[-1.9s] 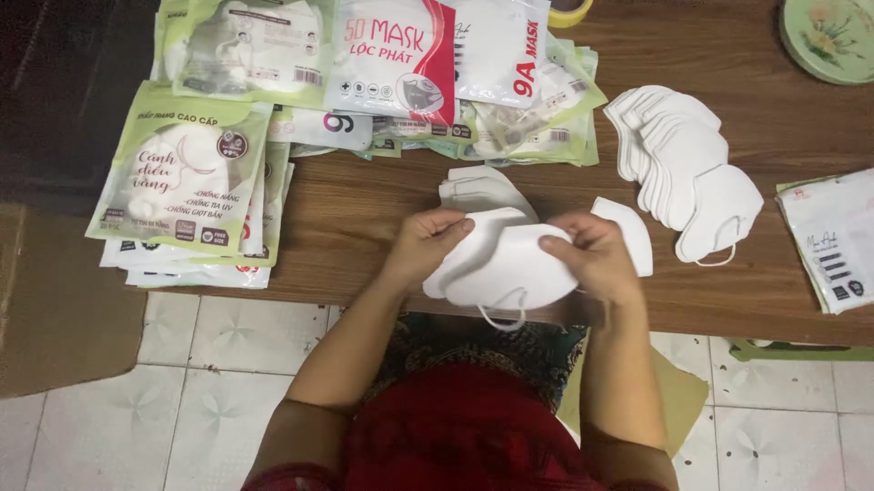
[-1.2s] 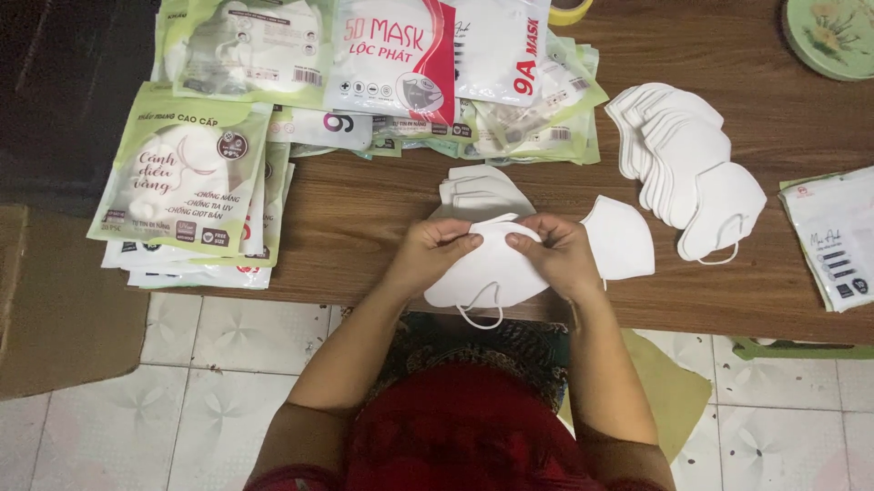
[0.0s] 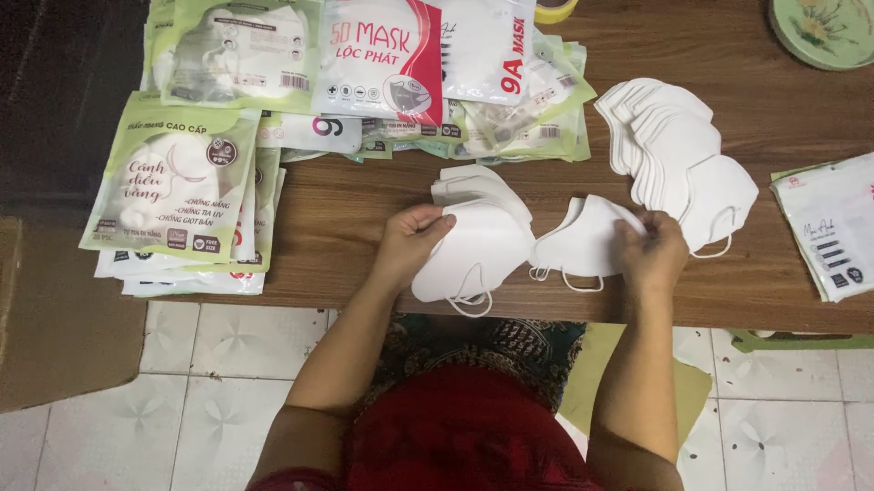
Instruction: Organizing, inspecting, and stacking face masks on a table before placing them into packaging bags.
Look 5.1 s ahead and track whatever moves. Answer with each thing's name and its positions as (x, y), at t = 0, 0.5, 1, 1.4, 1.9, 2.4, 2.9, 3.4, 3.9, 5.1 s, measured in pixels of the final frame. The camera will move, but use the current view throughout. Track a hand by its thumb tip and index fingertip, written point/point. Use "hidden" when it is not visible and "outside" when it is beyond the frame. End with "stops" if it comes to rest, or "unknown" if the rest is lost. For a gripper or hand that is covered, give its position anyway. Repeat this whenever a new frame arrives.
bundle of white face masks: (472, 251) (459, 251) (451, 251) (470, 252) (473, 250) (473, 250) (466, 252) (468, 251) (383, 238) (457, 262)
white folded face mask: (589, 239) (528, 259) (509, 276) (476, 257) hidden hidden hidden hidden hidden hidden
white folded face mask: hidden (590, 231) (590, 231) (590, 231) (590, 231) (578, 232) (481, 262) hidden hidden hidden
pile of white face masks: (475, 184) (475, 184) (475, 184) (475, 184) (475, 184) (475, 184) (475, 184) (475, 184) (497, 215) (550, 239)
left hand: (450, 220)/(449, 216) (451, 219)/(453, 213) (449, 220)/(449, 214) (448, 219)/(452, 215) (452, 221)/(450, 212) (448, 219)/(447, 212) (451, 225)/(451, 215) (439, 225)/(435, 212) (330, 220)/(333, 216) (435, 231)/(438, 227)
right hand: (624, 227)/(637, 225) (534, 244)/(546, 231) (510, 238)/(520, 230) (499, 230)/(510, 229) (611, 220)/(622, 219) (606, 230)/(618, 228) (521, 243)/(529, 237) (512, 230)/(516, 225) (471, 252)/(473, 236) (592, 209)/(603, 189)

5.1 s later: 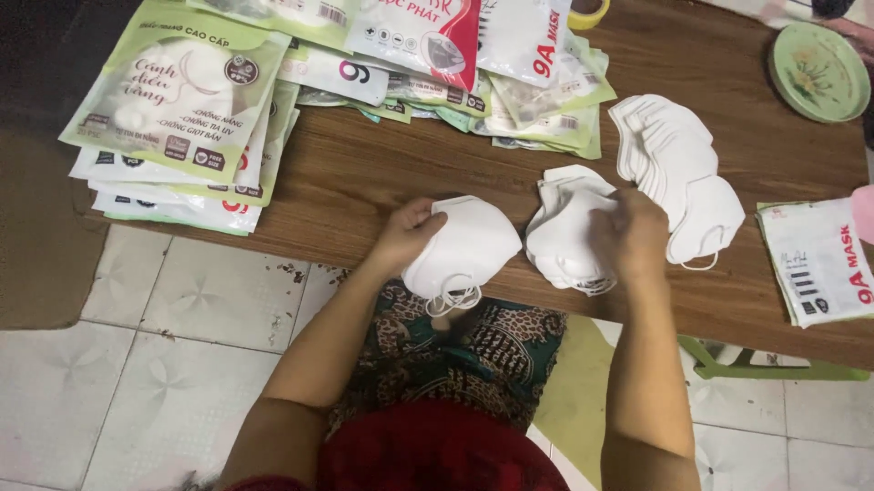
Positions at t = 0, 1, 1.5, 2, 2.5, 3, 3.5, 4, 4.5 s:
pile of white face masks: (569, 228) (586, 188) stops
white folded face mask: (574, 239) (457, 269) hidden hidden hidden hidden hidden hidden hidden
white folded face mask: hidden (589, 236) (568, 244) (561, 265) (469, 264) hidden hidden hidden hidden
left hand: (447, 213)/(448, 211) (457, 236)/(460, 224) (450, 227)/(452, 219) (453, 227)/(454, 217) (454, 234)/(458, 226) (446, 226)/(448, 218) (447, 225)/(447, 218) (449, 223)/(450, 218) (446, 230)/(448, 215)
right hand: (596, 219)/(609, 200) (473, 242)/(483, 234) (572, 249)/(620, 229) (609, 238)/(620, 229) (495, 244)/(500, 241) (597, 235)/(626, 216) (589, 246)/(631, 228) (591, 246)/(634, 219) (634, 230)/(643, 218)

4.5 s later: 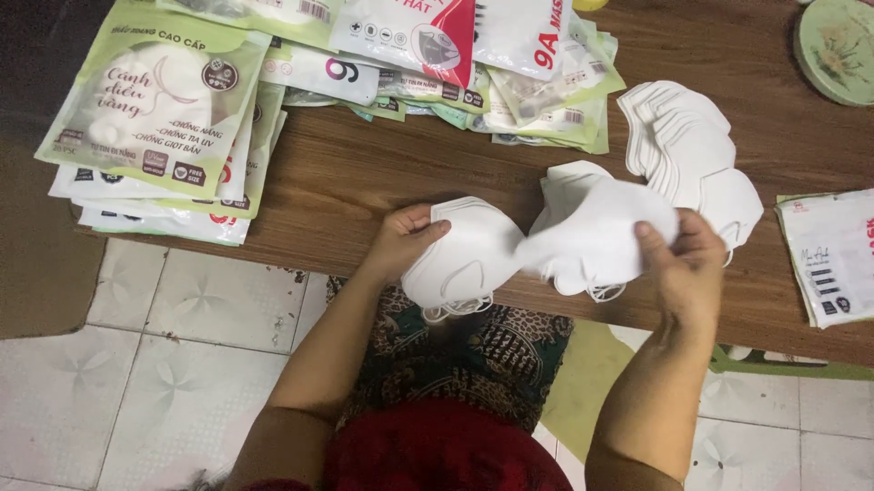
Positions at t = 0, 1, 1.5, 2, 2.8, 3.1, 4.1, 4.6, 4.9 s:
bundle of white face masks: (462, 254) (431, 225) (448, 256) (443, 265) (454, 254) (465, 251) (446, 237) stops
left hand: (444, 230)/(446, 213) (413, 198)/(411, 196) (430, 229)/(422, 225) (436, 236)/(427, 206) (411, 215)/(424, 240) (419, 229)/(431, 234) (423, 223)/(439, 215) (421, 218)/(444, 212) (420, 216)/(444, 212)
right hand: (644, 228)/(654, 214) (537, 239)/(530, 222) (484, 276)/(501, 223) (484, 262)/(474, 243) (472, 256)/(480, 239) (485, 277)/(490, 242) (494, 267)/(498, 234) (505, 258)/(516, 224) (493, 266)/(497, 242)

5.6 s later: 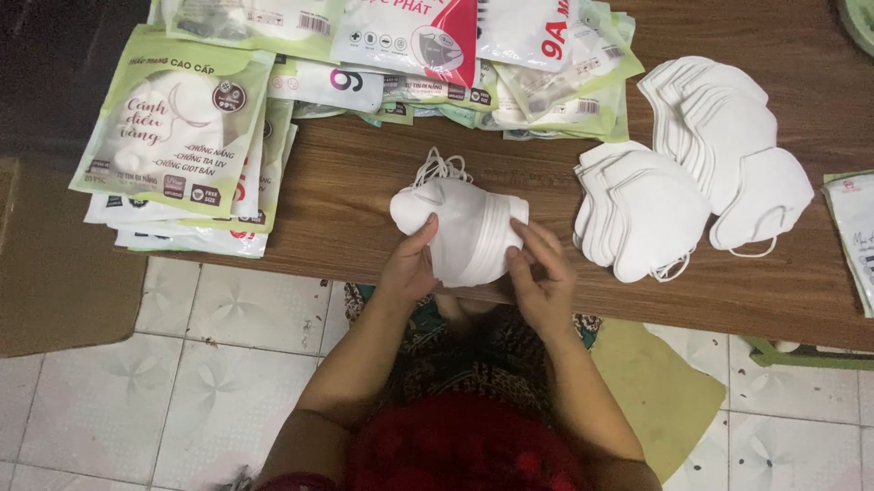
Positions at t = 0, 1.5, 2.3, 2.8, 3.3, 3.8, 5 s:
bundle of white face masks: (462, 229) (462, 231) (463, 233) (464, 235) (466, 238) (468, 239) (474, 244)
left hand: (430, 215)/(455, 210) (430, 217)/(455, 208) (429, 218)/(456, 212) (434, 220)/(458, 214) (434, 220)/(456, 211) (437, 221)/(459, 213) (454, 245)/(451, 216)

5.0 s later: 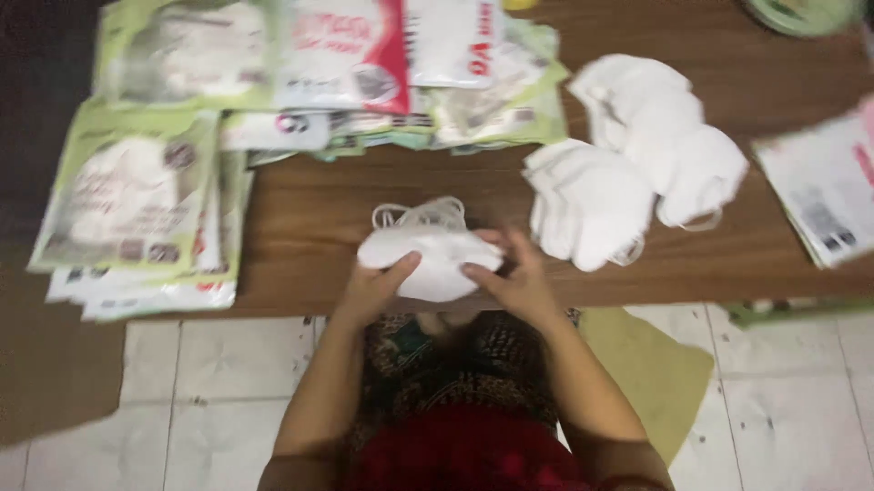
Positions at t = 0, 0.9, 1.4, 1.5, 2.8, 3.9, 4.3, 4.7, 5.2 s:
bundle of white face masks: (430, 259) (385, 216) (388, 212) (386, 211) (183, 264) (486, 248) (511, 232) (519, 226) (482, 273)
white 9A MASK packaging bag: (822, 184) (822, 184) (851, 177) (852, 171) (418, 266) (350, 226) (375, 238) (376, 238) (351, 251)
left hand: (412, 263)/(406, 236) (435, 229)/(400, 248) (412, 237)/(402, 228) (412, 236)/(402, 224) (234, 262)/(223, 251) (338, 302)/(348, 258) (391, 283)/(385, 258) (399, 303)/(398, 277) (404, 269)/(405, 253)
right hand: (456, 270)/(478, 230) (691, 210)/(699, 192) (815, 244)/(825, 235) (815, 241)/(822, 235) (477, 235)/(466, 230) (490, 266)/(521, 236) (512, 254)/(545, 230) (524, 249)/(552, 230) (497, 276)/(503, 237)

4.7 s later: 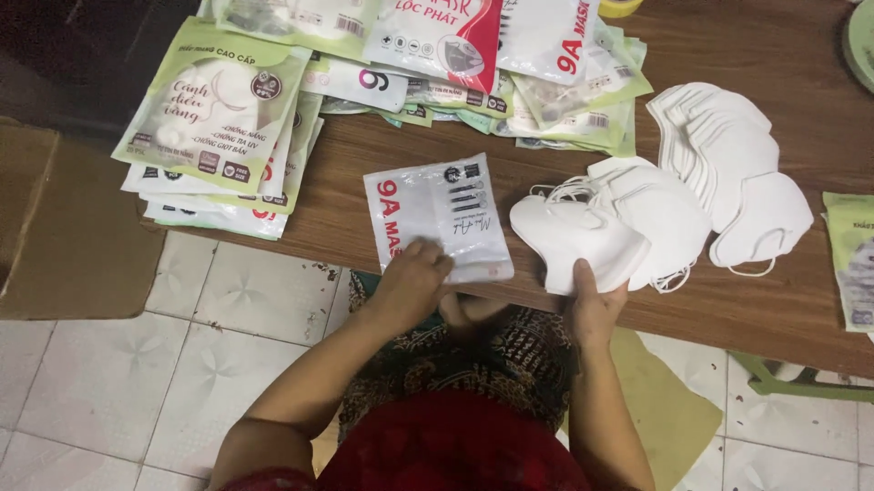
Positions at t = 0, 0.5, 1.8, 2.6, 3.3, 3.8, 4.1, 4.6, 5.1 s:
bundle of white face masks: (579, 241) (533, 277) (514, 247) (497, 249) hidden hidden hidden hidden hidden
white 9A MASK packaging bag: (438, 220) (410, 228) (413, 216) (426, 234) (484, 266) (435, 261) (432, 260) (416, 263) outside
left hand: (446, 287)/(451, 262) (458, 255)/(461, 240) (440, 238)/(446, 214) (487, 272)/(502, 238) (441, 258)/(412, 249) (417, 260)/(411, 259) (422, 252)/(417, 253) (414, 254)/(408, 247) (358, 18)/outside
right hand: (579, 264)/(611, 253) (549, 283)/(561, 248) (526, 266)/(547, 237) (486, 272)/(488, 254) (502, 250)/(499, 254) (556, 216)/(562, 205) (409, 272)/(417, 223) (450, 286)/(453, 240) (490, 282)/(490, 266)

